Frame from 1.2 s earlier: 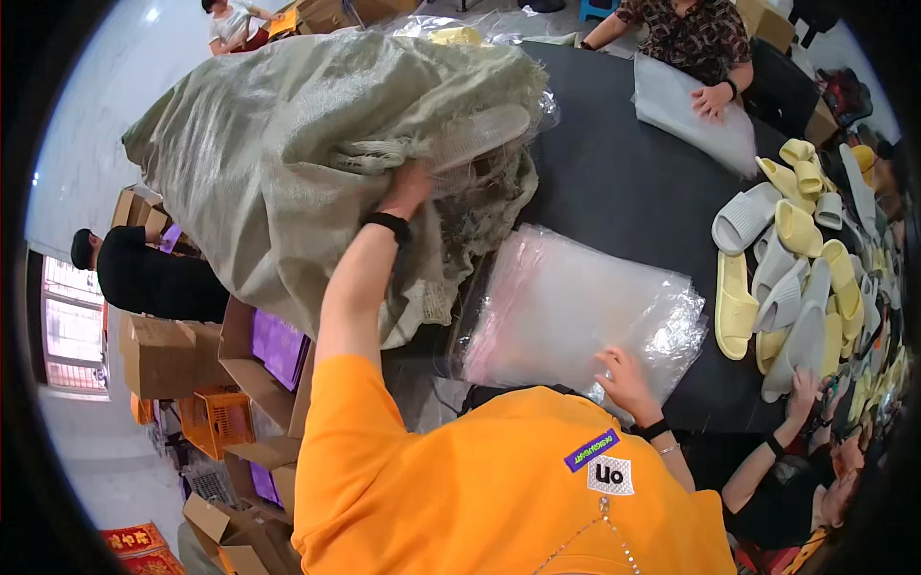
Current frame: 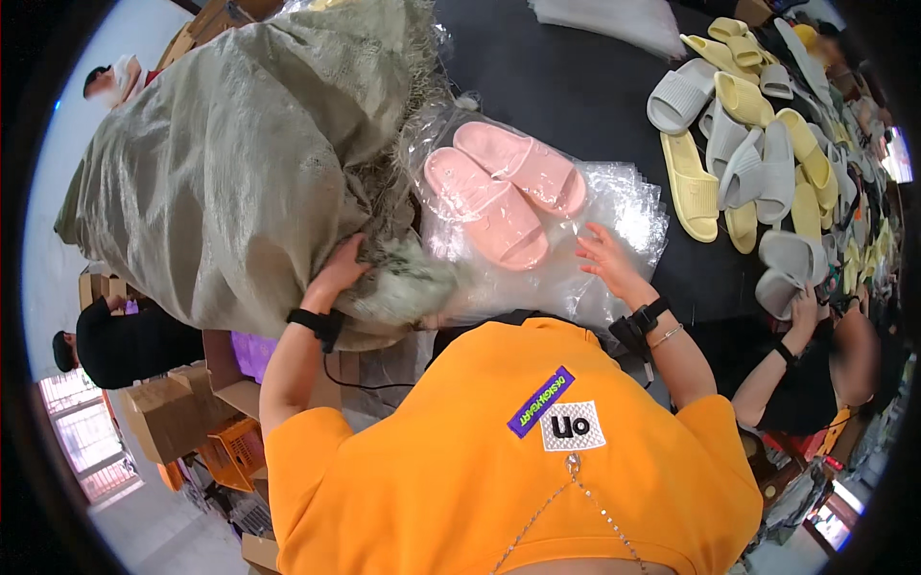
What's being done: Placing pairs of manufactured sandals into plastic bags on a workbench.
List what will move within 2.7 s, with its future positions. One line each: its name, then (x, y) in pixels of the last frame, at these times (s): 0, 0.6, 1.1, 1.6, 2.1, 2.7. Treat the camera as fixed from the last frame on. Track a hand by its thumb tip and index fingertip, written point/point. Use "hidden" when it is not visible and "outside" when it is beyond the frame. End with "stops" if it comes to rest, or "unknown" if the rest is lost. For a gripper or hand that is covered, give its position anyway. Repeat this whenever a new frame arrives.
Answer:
pair of pink sandals in a clear plastic bag: (504, 190) (528, 205) (597, 246) (582, 249) (579, 244) (558, 233)
left hand: (370, 263)/(364, 232) (423, 176)/(423, 166) (362, 161)/(364, 146) (488, 270)/(507, 257) (520, 237)/(529, 207) (545, 233)/(573, 215)
right hand: (583, 237)/(585, 225) (606, 212)/(593, 220) (671, 239)/(668, 238) (663, 266)/(662, 263) (644, 286)/(646, 275) (618, 263)/(628, 236)

